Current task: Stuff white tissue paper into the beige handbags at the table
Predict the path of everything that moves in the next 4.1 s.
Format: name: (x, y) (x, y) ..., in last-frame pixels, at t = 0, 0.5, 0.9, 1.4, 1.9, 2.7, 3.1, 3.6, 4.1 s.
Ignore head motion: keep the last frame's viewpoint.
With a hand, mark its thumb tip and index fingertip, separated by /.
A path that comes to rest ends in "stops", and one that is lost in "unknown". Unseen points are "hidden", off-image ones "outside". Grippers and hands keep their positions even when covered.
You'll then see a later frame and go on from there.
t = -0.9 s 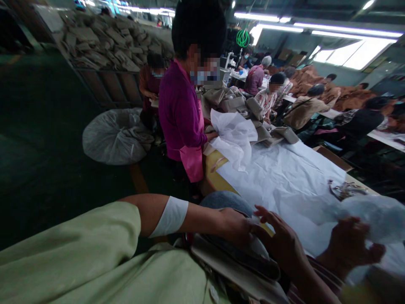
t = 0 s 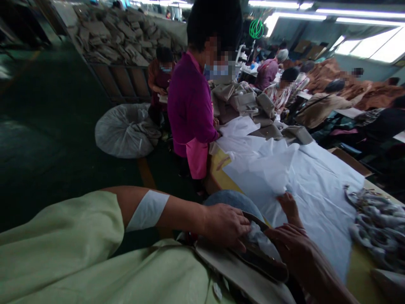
beige handbag: (244, 264) (244, 264) (241, 261) (243, 257) (240, 253) (243, 259) (241, 262) (238, 261) (236, 253)
white tissue paper sheet: (260, 239) (257, 235) (248, 235) (250, 231) (242, 227) (241, 231) (252, 238) (257, 235) hidden
left hand: (245, 254)/(252, 230) (245, 257)/(250, 240) (235, 248)/(241, 232) (229, 243)/(225, 229) (223, 234)/(230, 228) (220, 219)/(228, 199) (258, 241)/(257, 203) (245, 231)/(240, 218) (235, 224)/(235, 212)
right hand: (280, 200)/(274, 208) (274, 243)/(259, 228) (269, 245)/(254, 236) (272, 248)/(261, 242) (263, 253)/(254, 238) (293, 279)/(280, 248) (287, 261)/(269, 244) (289, 281)/(267, 257) (286, 298)/(267, 253)

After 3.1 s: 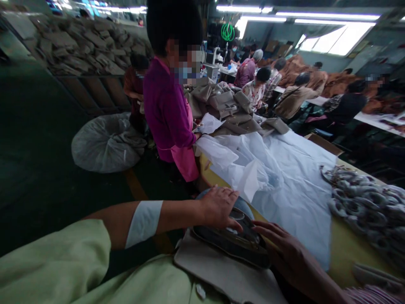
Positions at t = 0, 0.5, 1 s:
beige handbag: (227, 255) (224, 255) (221, 247)
left hand: (240, 231)/(238, 195) (230, 224)/(225, 213) (218, 219)/(220, 207)
right hand: (267, 244)/(251, 231) (270, 263)/(251, 245) (270, 279)/(251, 241)

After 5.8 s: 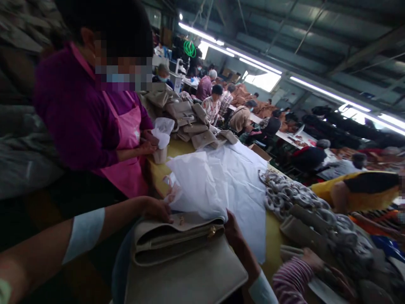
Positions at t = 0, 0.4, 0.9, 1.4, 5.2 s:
beige handbag: hidden (169, 258) (172, 249) (190, 256) hidden
white tissue paper sheet: hidden (202, 196) (210, 213) (211, 211) hidden

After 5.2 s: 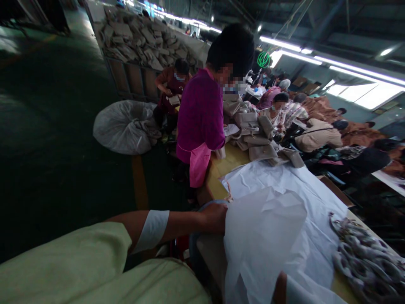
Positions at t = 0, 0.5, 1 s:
beige handbag: hidden (223, 262) (231, 275)

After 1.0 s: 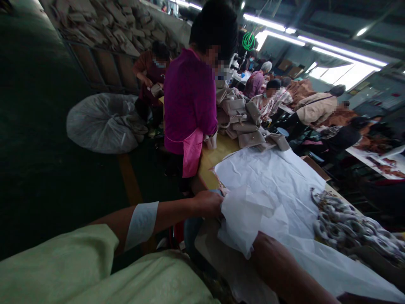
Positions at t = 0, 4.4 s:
left hand: (223, 214)/(222, 213) (224, 230)/(226, 211)

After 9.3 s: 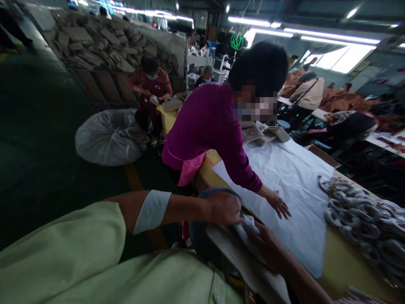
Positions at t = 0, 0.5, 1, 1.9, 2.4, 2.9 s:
beige handbag: (246, 258) (240, 253) (238, 253) (244, 255) stops
white tissue paper sheet: (249, 226) (243, 233) hidden hidden hidden hidden
left hand: (241, 221)/(232, 218) (240, 225)/(241, 228) (240, 219)/(234, 218) (241, 251)/(233, 238) (257, 272)/(252, 254) (262, 274)/(259, 259)
right hand: (243, 224)/(243, 233) (244, 240)/(237, 223) (259, 243)/(248, 244) (266, 248)/(259, 246) (268, 247)/(261, 240) (267, 245)/(259, 238)

